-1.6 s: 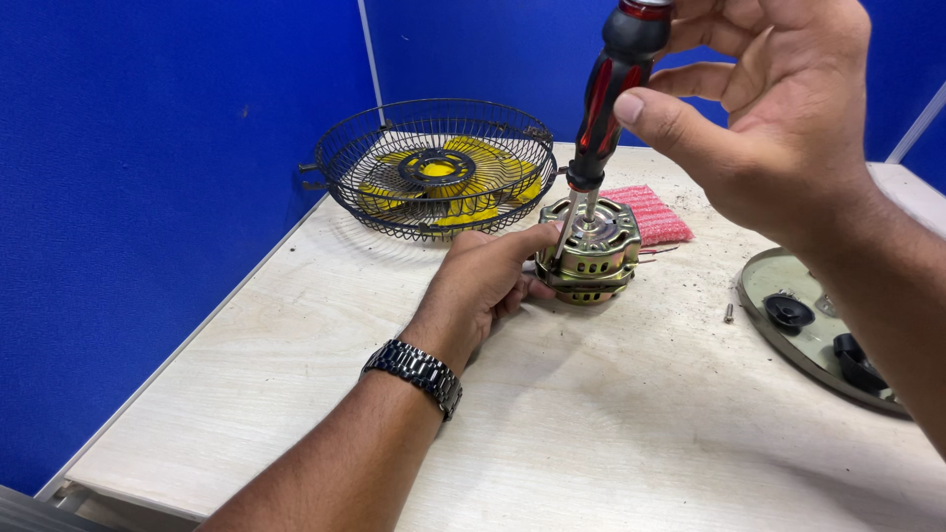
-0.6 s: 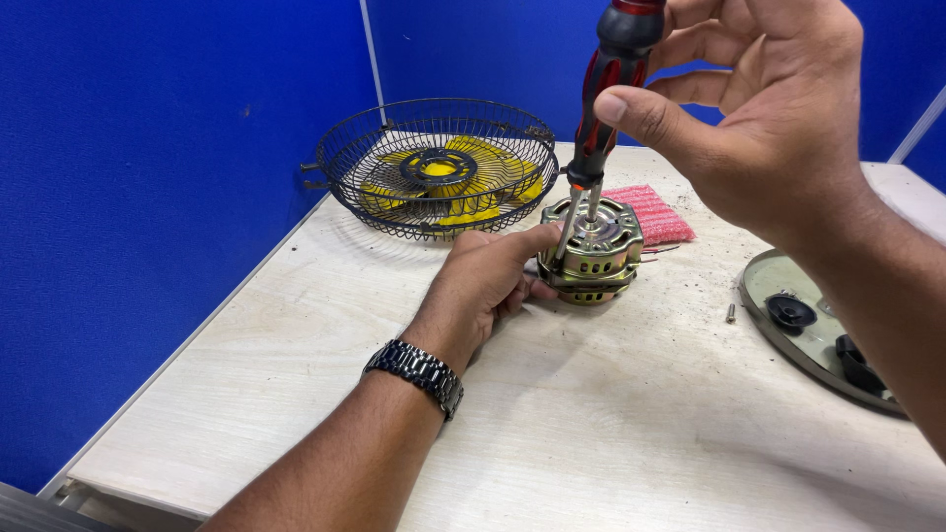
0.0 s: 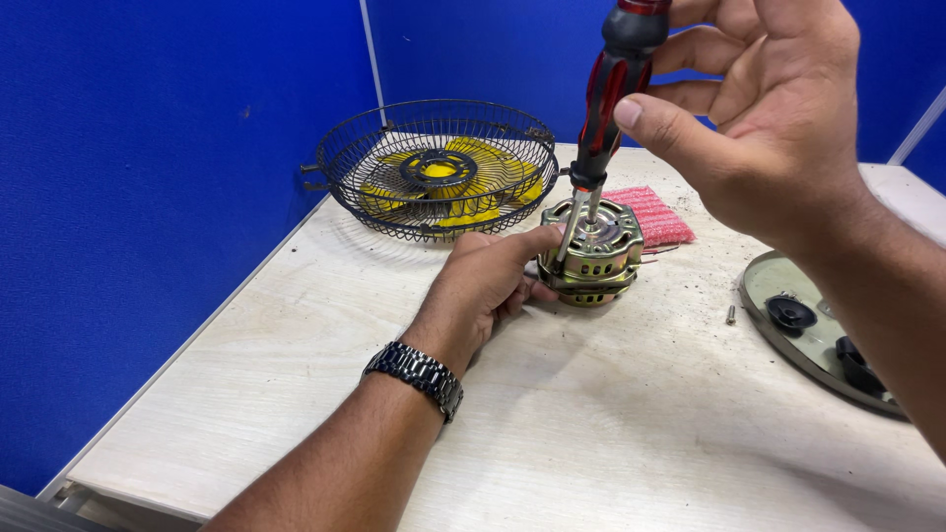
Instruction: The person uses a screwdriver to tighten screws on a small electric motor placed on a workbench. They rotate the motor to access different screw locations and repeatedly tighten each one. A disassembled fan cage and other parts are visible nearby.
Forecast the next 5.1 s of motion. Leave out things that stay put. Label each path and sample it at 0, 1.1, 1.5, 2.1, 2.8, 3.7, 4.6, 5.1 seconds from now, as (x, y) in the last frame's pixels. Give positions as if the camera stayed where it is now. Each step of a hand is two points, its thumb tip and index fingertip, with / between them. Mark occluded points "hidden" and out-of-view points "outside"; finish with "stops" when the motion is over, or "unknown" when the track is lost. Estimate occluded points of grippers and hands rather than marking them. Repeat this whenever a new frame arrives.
right hand: (631, 110)/(665, 21) (622, 113)/(663, 19) (627, 110)/(662, 12) (624, 110)/(654, 27) (618, 115)/(662, 26) (614, 121)/(655, 23) (621, 123)/(653, 17) (611, 131)/(636, 21)

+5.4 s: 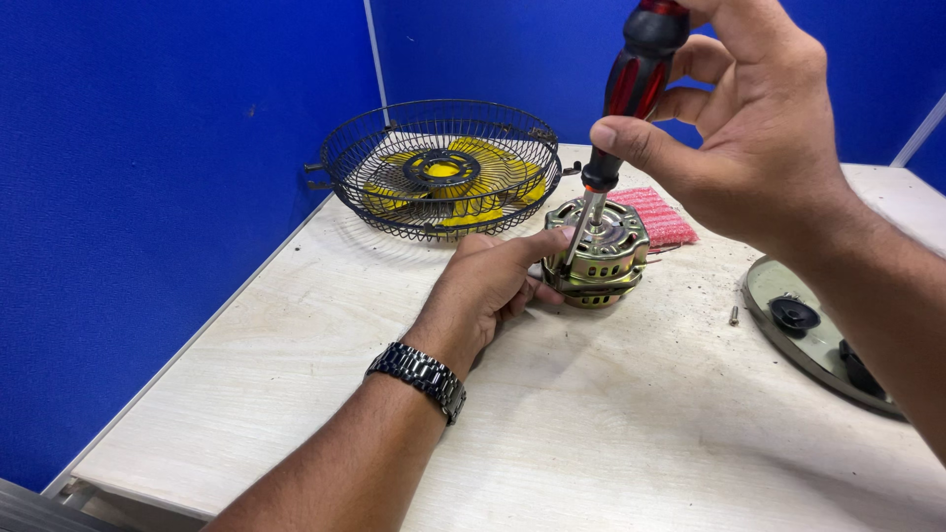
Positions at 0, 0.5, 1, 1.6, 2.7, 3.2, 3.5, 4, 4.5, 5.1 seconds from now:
right hand: (602, 129)/(631, 22) (616, 115)/(651, 2) (620, 108)/(652, 2) (628, 107)/(663, 6) (611, 124)/(635, 15) (611, 121)/(640, 16) (616, 121)/outside (602, 128)/(630, 20) (598, 130)/(607, 4) (614, 135)/outside

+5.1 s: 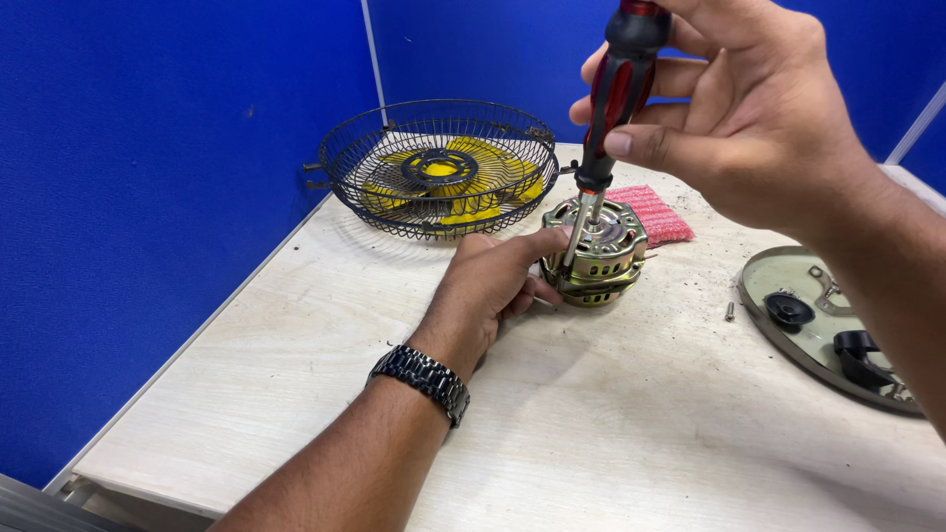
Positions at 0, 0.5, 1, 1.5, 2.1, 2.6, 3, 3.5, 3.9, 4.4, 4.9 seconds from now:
red and black screwdriver: (605, 134) (603, 136) (600, 132) (597, 137) (601, 132) (607, 133) (607, 136) (611, 135) (609, 137) (622, 130) (624, 126)
left hand: (560, 236)/(552, 273) (561, 237)/(551, 273) (562, 237)/(552, 274) (561, 236)/(552, 270) (556, 237)/(529, 254) (580, 277)/(524, 237) (596, 316)/(573, 203) (589, 316)/(585, 214) (593, 313)/(576, 246) (596, 307)/(577, 229) (603, 297)/(565, 209)
right hand: (610, 137)/(608, 0) (588, 136)/(587, 12) (608, 137)/outside (600, 137)/outside (595, 129)/(604, 36) (615, 128)/(614, 21) (619, 128)/(603, 24) (625, 130)/(615, 14) (620, 125)/(611, 36) (624, 110)/(629, 2) (653, 99)/outside

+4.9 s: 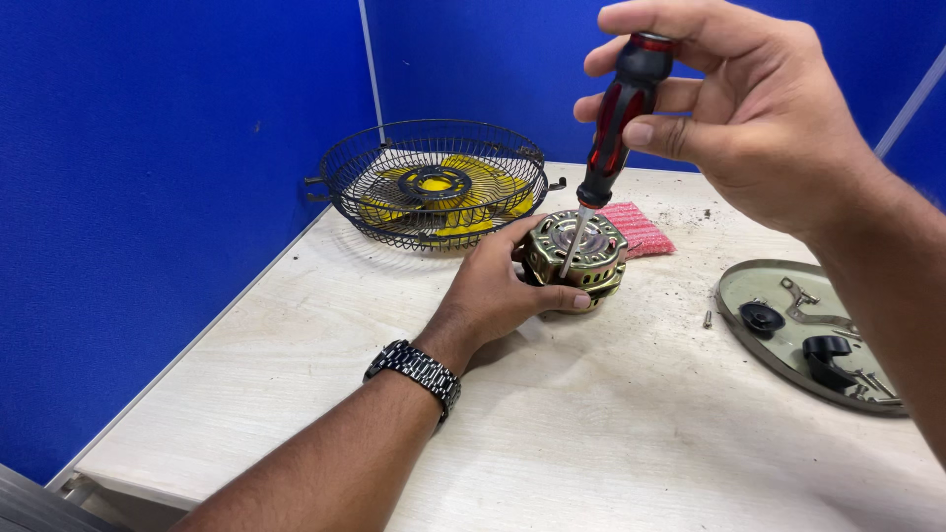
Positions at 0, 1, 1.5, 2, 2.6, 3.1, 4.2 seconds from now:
left hand: (590, 309)/(554, 226) (586, 302)/(564, 243) (586, 303)/(561, 240) (580, 312)/(549, 237) (585, 304)/(551, 242) (573, 315)/(538, 229) (580, 310)/(550, 255)
right hand: (633, 129)/(608, 26) (595, 131)/(588, 40) (590, 138)/(582, 32) (606, 148)/(589, 51) (607, 118)/(600, 36) (615, 159)/(596, 45) (609, 133)/(592, 32)

